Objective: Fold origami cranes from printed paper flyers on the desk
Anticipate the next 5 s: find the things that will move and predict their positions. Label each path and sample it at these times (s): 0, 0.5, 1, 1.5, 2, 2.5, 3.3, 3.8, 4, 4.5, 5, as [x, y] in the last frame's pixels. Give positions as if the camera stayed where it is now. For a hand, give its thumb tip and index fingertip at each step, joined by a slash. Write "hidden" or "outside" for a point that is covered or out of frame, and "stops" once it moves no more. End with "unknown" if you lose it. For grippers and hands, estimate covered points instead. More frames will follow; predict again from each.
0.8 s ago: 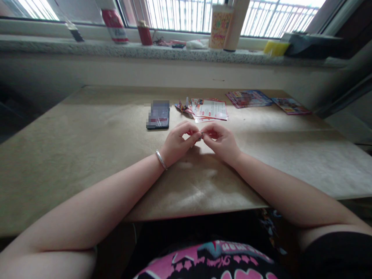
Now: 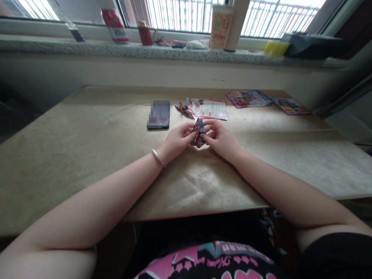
partly folded paper crane: [199, 133] [200, 133] [199, 133] [197, 130] [194, 128] [201, 121] [200, 124] [200, 126] [199, 126] [199, 129] [198, 130]
left hand: [203, 134]/[201, 129] [203, 140]/[202, 123] [204, 136]/[199, 121] [201, 138]/[200, 125] [200, 133]/[198, 126] [199, 130]/[199, 125] [203, 135]/[200, 135] [203, 138]/[199, 141] [202, 137]/[198, 138] [199, 128]/[199, 141] [205, 137]/[201, 132]
right hand: [199, 135]/[201, 127] [201, 135]/[205, 124] [199, 139]/[203, 128] [200, 135]/[200, 136] [198, 138]/[199, 140] [201, 131]/[199, 131] [198, 136]/[197, 136] [201, 138]/[200, 138] [201, 135]/[200, 136] [199, 135]/[201, 136] [198, 138]/[203, 141]

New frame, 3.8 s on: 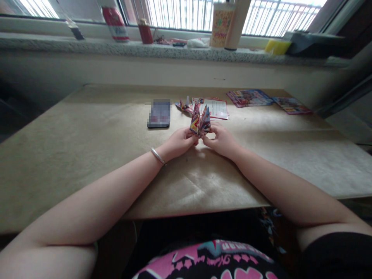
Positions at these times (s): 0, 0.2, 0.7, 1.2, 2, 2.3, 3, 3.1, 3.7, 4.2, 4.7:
partly folded paper crane: [200, 125] [199, 125] [199, 128] [198, 129] [199, 132] [199, 134] [199, 137] [200, 136] [198, 134] stops
left hand: [203, 137]/[199, 140] [202, 136]/[199, 137] [200, 127]/[200, 140] [205, 135]/[202, 131] [199, 132]/[201, 131] [199, 139]/[200, 134] [198, 141]/[199, 137] [198, 142]/[199, 140] [194, 145]/[202, 144] [193, 147]/[203, 145] [193, 147]/[205, 145]

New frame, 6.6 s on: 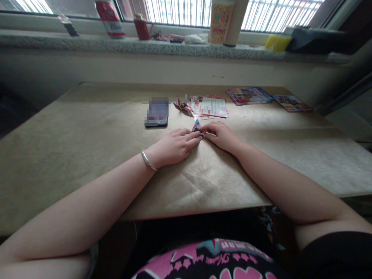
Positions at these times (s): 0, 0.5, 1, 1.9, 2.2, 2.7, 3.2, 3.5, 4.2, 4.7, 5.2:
partly folded paper crane: [198, 129] [198, 129] [197, 128] [197, 131] [197, 132] [197, 133] [196, 133] [195, 134] [195, 139] stops
left hand: [193, 148]/[202, 140] [195, 149]/[203, 139] [195, 149]/[204, 140] [195, 149]/[202, 140] [194, 149]/[200, 140] [190, 147]/[199, 143] [189, 143]/[194, 141] [189, 142]/[196, 144] [190, 140]/[191, 139] [187, 137]/[188, 139] [189, 138]/[192, 133]
right hand: [203, 135]/[198, 131] [203, 135]/[199, 132] [204, 135]/[196, 134] [201, 136]/[193, 127] [201, 136]/[194, 125] [201, 135]/[194, 126] [202, 134]/[201, 134] [202, 135]/[198, 135] [201, 140]/[199, 141] [200, 138]/[200, 136] [201, 139]/[201, 138]

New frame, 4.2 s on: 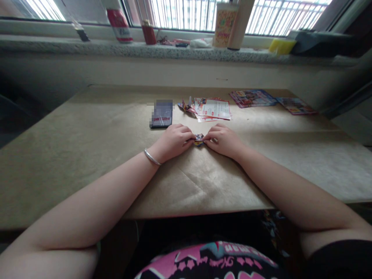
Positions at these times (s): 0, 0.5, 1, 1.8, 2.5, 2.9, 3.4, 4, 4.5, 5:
left hand: [194, 141]/[195, 140] [192, 139]/[192, 140] [193, 139]/[196, 135] [192, 139]/[190, 140] [188, 138]/[183, 139] [187, 138]/[184, 140] [186, 139]/[185, 140] [196, 145]/[199, 137] [197, 137]/[195, 138] [198, 138]/[198, 136]
right hand: [205, 141]/[203, 142] [204, 140]/[204, 137] [205, 140]/[205, 139] [207, 139]/[207, 140] [213, 141]/[213, 141] [213, 139]/[212, 140] [216, 135]/[212, 134] [208, 136]/[212, 133] [205, 137]/[203, 134] [205, 138]/[202, 136]

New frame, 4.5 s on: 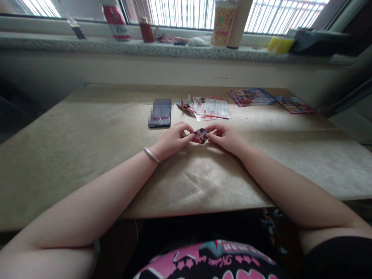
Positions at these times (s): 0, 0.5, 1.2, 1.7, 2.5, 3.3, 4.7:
left hand: [196, 136]/[194, 137] [197, 137]/[196, 135] [195, 138]/[194, 139] [185, 139]/[190, 141] [185, 140]/[191, 143] [186, 139]/[190, 143] [191, 139]/[192, 140]
right hand: [204, 136]/[202, 133] [203, 137]/[201, 135] [203, 139]/[204, 139] [208, 140]/[203, 141] [199, 143]/[198, 138] [207, 138]/[209, 138] [209, 138]/[210, 139]

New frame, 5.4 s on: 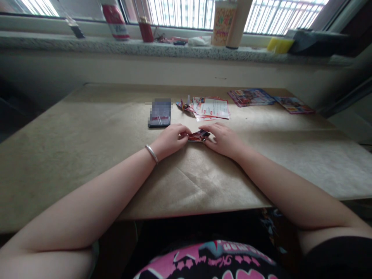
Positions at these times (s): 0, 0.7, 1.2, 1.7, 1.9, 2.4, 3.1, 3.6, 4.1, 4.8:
left hand: [188, 136]/[191, 137] [196, 134]/[195, 133] [196, 131]/[195, 137] [195, 130]/[193, 131] [196, 132]/[196, 131] [201, 135]/[201, 131] [201, 135]/[200, 134] [199, 134]/[199, 134] [197, 131]/[196, 131] [196, 126]/[194, 129]
right hand: [206, 141]/[199, 131] [204, 138]/[203, 136] [202, 137]/[204, 138] [204, 138]/[204, 138] [203, 135]/[204, 133] [205, 133]/[204, 134] [202, 133]/[202, 136] [203, 133]/[202, 136] [202, 135]/[202, 133] [202, 136]/[204, 138]

